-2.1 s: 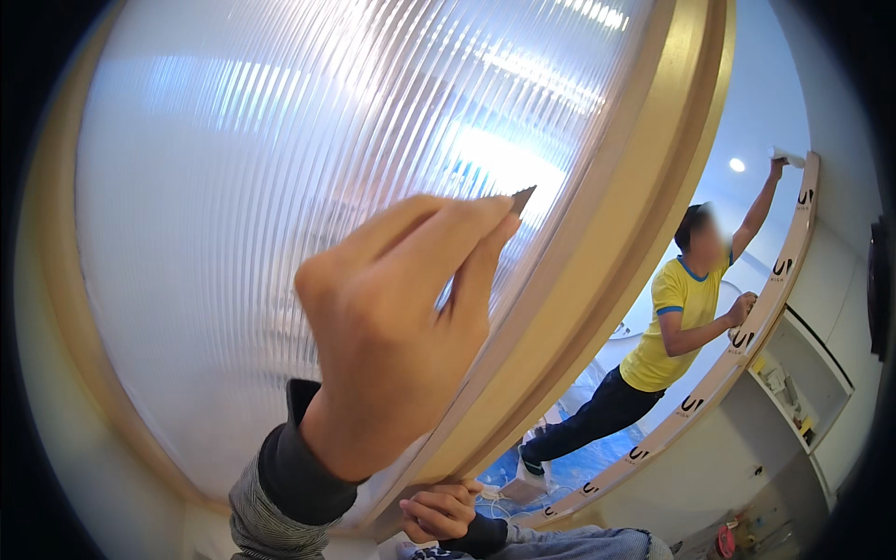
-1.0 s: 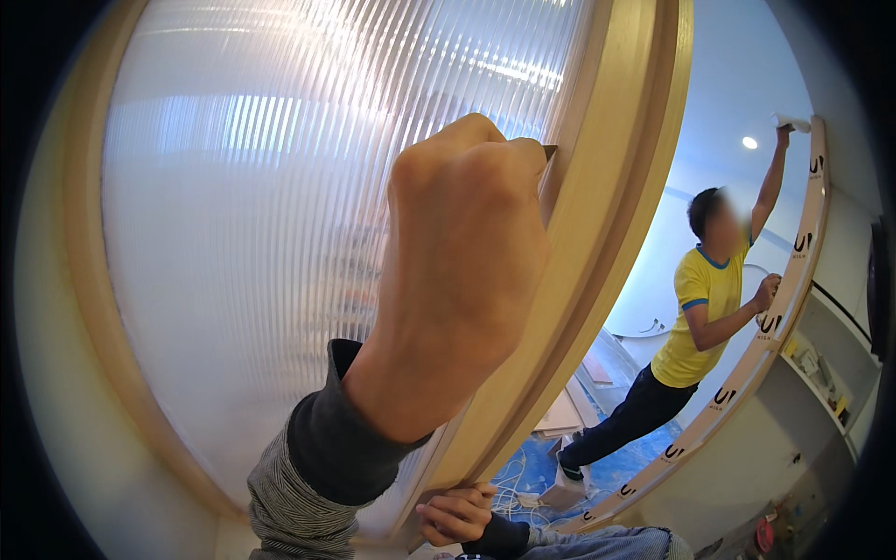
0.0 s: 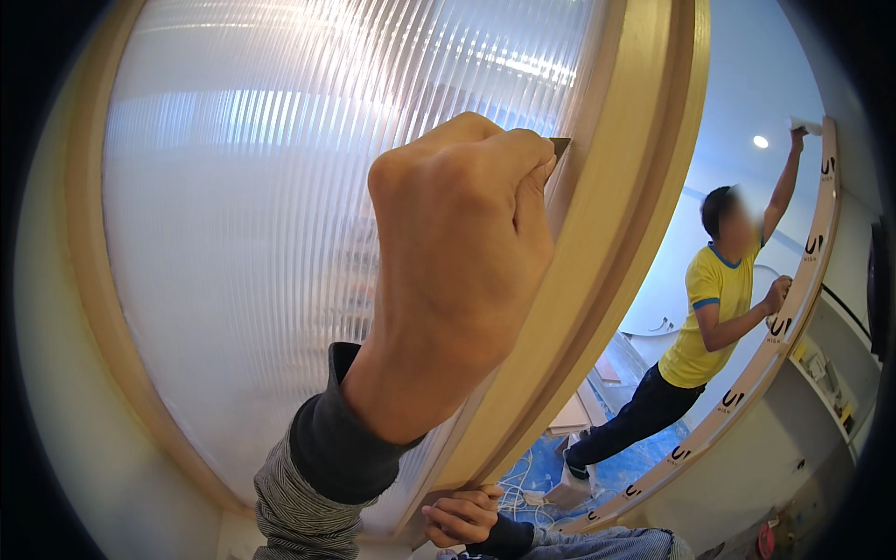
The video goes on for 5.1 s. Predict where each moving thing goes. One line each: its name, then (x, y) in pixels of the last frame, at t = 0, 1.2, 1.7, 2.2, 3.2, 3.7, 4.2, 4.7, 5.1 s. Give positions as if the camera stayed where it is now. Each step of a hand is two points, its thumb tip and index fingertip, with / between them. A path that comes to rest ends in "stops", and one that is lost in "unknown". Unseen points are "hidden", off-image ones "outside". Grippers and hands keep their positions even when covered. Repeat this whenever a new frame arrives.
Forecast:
small dark metal blade: (560, 146) (561, 146) (560, 158) (567, 142) (570, 145) (562, 131) (568, 140) (567, 92) (590, 39)
left hand: (532, 160)/(532, 168) (530, 166)/(536, 159) (529, 166)/(536, 161) (549, 165)/(547, 172) (551, 174)/(542, 188) (551, 150)/(543, 148) (554, 159)/(543, 178) (560, 109)/(552, 92) (585, 52)/(572, 44)

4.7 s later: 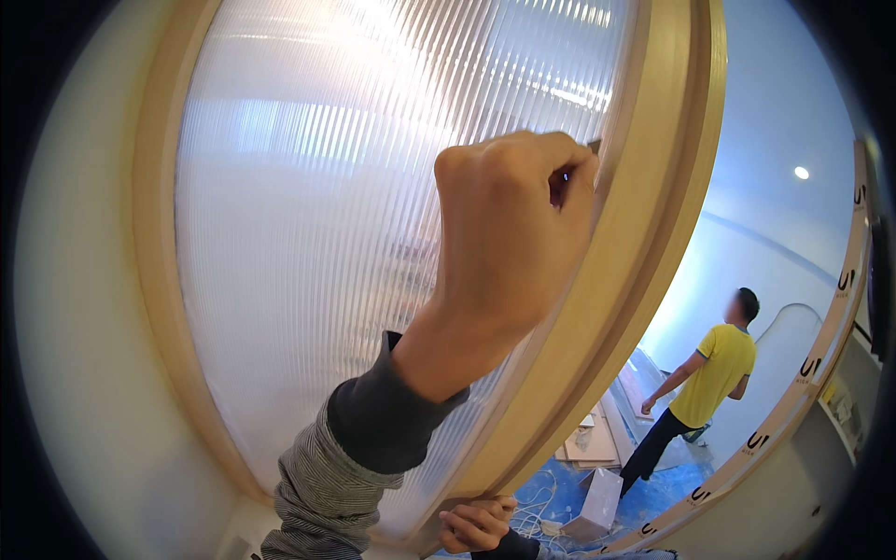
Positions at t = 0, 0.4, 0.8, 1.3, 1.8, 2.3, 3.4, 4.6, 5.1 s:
small dark metal blade: (594, 146) (616, 93) (602, 150) (592, 177) (590, 175) (584, 188) (587, 207) (588, 174) (590, 169)
left hand: (587, 161)/(581, 146) (611, 107)/(600, 98) (598, 159)/(592, 147) (579, 193)/(580, 179) (576, 190)/(577, 177) (565, 209)/(570, 197) (568, 222)/(576, 211) (576, 219)/(577, 207) (582, 197)/(573, 202)

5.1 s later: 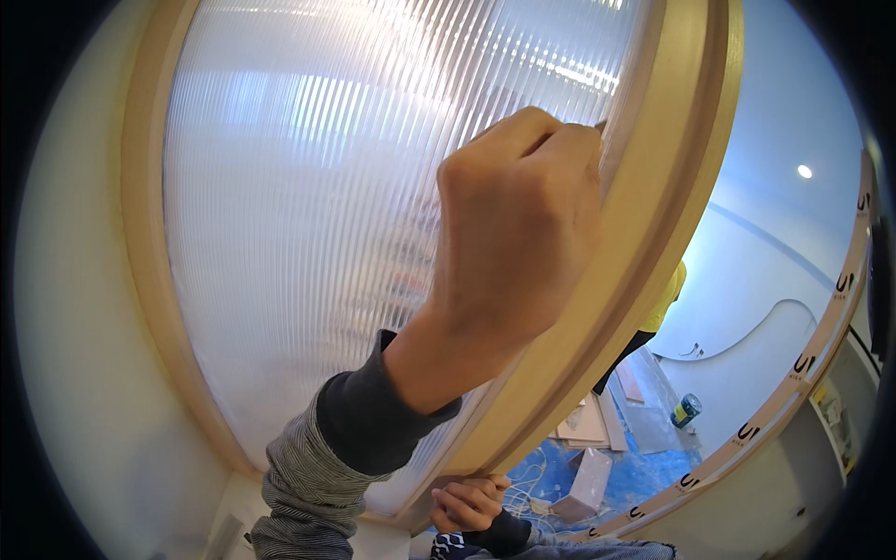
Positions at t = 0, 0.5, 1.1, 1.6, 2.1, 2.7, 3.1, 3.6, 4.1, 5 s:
small dark metal blade: (601, 126) (596, 137) (600, 154) (596, 160) (597, 158) (594, 153) (596, 161) (588, 134) (615, 339) (609, 427)
left hand: (592, 155)/(582, 160) (578, 152)/(580, 139) (585, 161)/(582, 146) (580, 164)/(577, 153) (581, 165)/(580, 151) (577, 161)/(577, 151) (578, 159)/(577, 148) (573, 150)/(571, 135) (236, 394)/(184, 340) (604, 431)/(600, 427)
right hand: (433, 502)/(436, 492) (434, 502)/(435, 492) (436, 501)/(436, 492) (434, 499)/(437, 489) (434, 501)/(437, 491) (436, 500)/(436, 492) (434, 500)/(437, 490) (433, 501)/(435, 493) (440, 516)/(441, 513) (619, 433)/(612, 410)

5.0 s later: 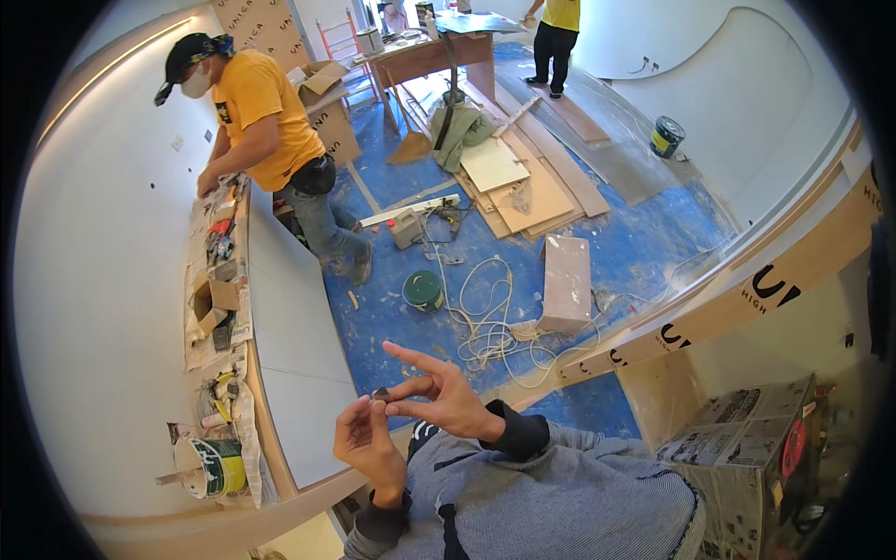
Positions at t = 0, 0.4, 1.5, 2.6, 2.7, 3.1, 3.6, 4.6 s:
small dark metal blade: (379, 395) (391, 320) (330, 207) (390, 108) (389, 105) (347, 88) (338, 78) (339, 57)
left hand: (375, 404)/(365, 398) (389, 318)/(388, 316) (339, 211)/(331, 209) (393, 103)/(393, 102) (391, 100)/(391, 100) (350, 84)/(350, 85) (344, 74)/(343, 76) (344, 55)/(343, 56)
right hand: (394, 411)/(387, 345) (402, 319)/(408, 274) (337, 194)/(341, 173) (438, 99)/(437, 100) (440, 89)/(440, 91) (389, 81)/(389, 84) (361, 66)/(362, 68) (355, 61)/(357, 63)

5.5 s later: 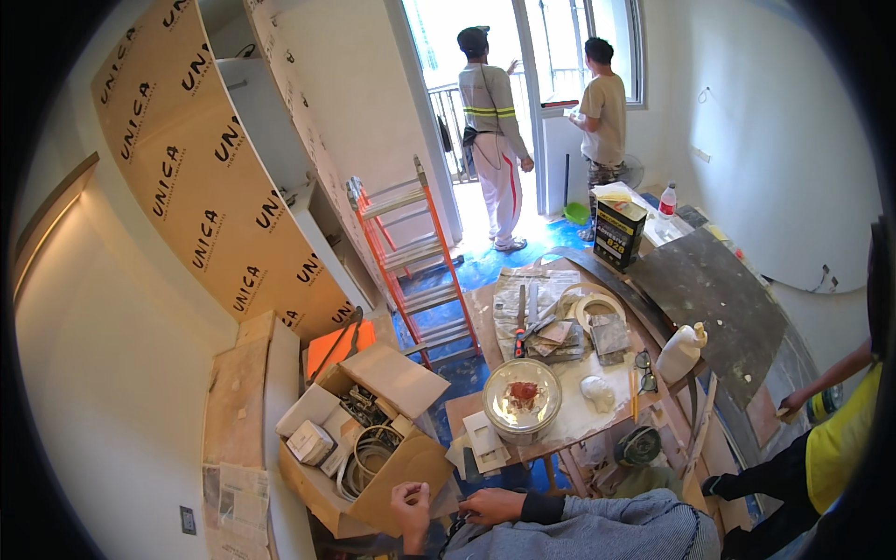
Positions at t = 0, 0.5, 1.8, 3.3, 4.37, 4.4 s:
left hand: (426, 486)/(421, 487) (427, 468)/(425, 471) (571, 539)/(566, 538) outside outside outside
right hand: (468, 521)/(467, 514) (477, 512)/(475, 504) (503, 555)/(502, 551) outside outside outside

